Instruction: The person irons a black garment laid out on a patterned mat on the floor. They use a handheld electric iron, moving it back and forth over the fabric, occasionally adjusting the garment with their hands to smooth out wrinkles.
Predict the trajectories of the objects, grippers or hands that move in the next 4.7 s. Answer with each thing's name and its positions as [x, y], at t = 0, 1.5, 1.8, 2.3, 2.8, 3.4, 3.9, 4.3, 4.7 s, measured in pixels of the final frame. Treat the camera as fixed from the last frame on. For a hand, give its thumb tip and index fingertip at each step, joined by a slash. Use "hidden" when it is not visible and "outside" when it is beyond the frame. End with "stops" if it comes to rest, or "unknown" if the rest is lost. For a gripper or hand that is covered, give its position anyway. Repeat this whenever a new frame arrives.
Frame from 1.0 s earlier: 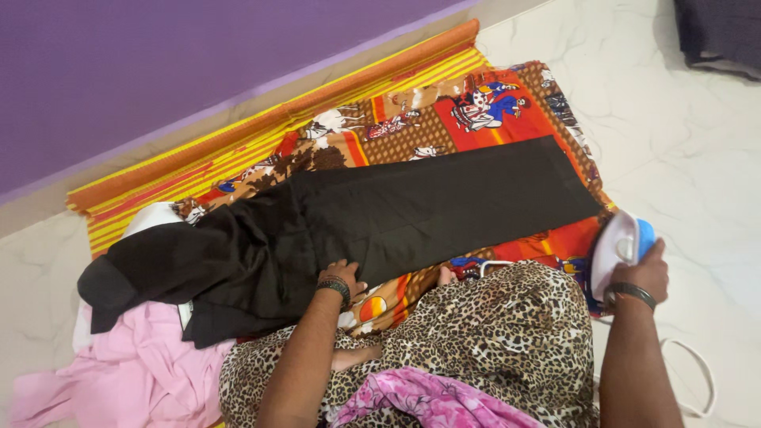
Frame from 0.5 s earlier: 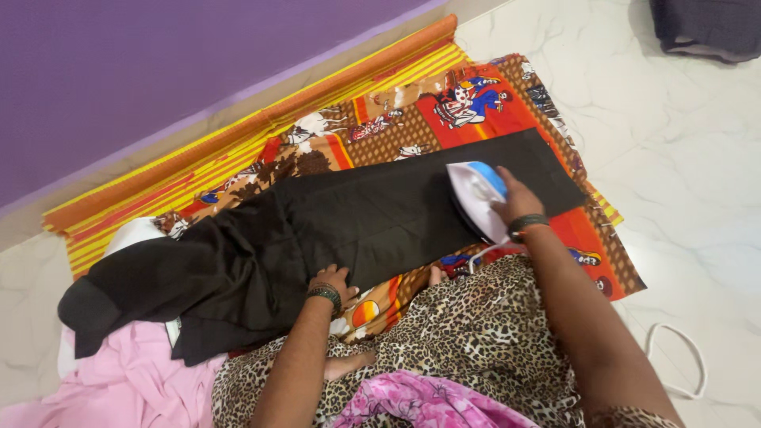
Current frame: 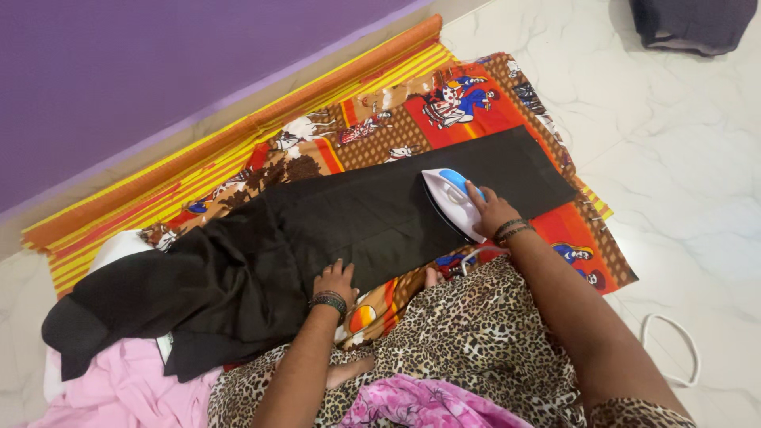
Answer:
white and blue electric iron: [455, 202] [521, 162] [529, 167] [546, 186] [433, 201] [410, 205] [410, 205] [407, 206] [413, 217]
left hand: [357, 292]/[351, 264] [359, 298]/[357, 268] [360, 296]/[357, 269] [359, 296]/[358, 267] [357, 288]/[356, 266] [405, 300]/[402, 300] [411, 303]/[411, 295] [423, 290]/[427, 273] [422, 289]/[419, 290]
right hand: [475, 228]/[467, 179] [515, 183]/[546, 153] [521, 187]/[553, 160] [532, 202]/[577, 179] [447, 227]/[452, 184] [438, 209]/[435, 185] [438, 210]/[433, 182] [437, 212]/[431, 182] [447, 231]/[426, 198]

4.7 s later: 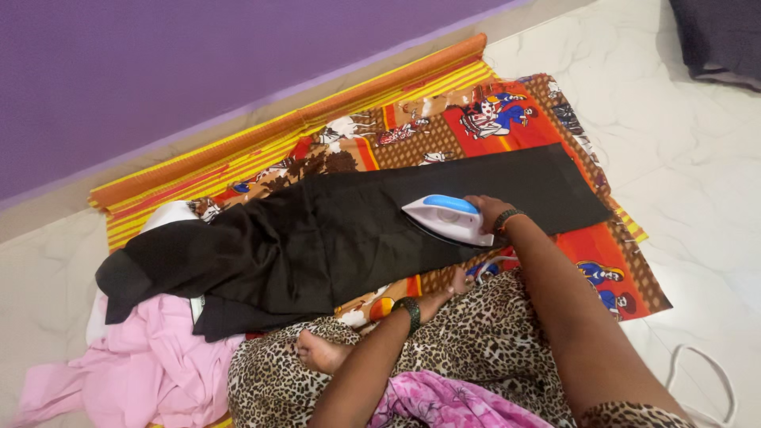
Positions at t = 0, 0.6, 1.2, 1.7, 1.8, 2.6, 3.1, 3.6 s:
white and blue electric iron: [449, 219] [438, 231] [467, 183] [391, 220] [388, 223] [399, 211] [372, 260] [385, 221]
left hand: [452, 289]/[447, 290] [448, 295]/[445, 298] [445, 293]/[444, 296] [451, 297]/[445, 300] [452, 298]/[445, 298] [270, 297]/[268, 316] [311, 310]/[275, 275] [310, 316]/[300, 287]
right hand: [482, 235]/[464, 202] [465, 234]/[457, 211] [462, 204]/[490, 179] [409, 239]/[410, 202] [408, 240]/[407, 205] [411, 230]/[419, 198] [403, 267]/[387, 237] [402, 239]/[409, 208]

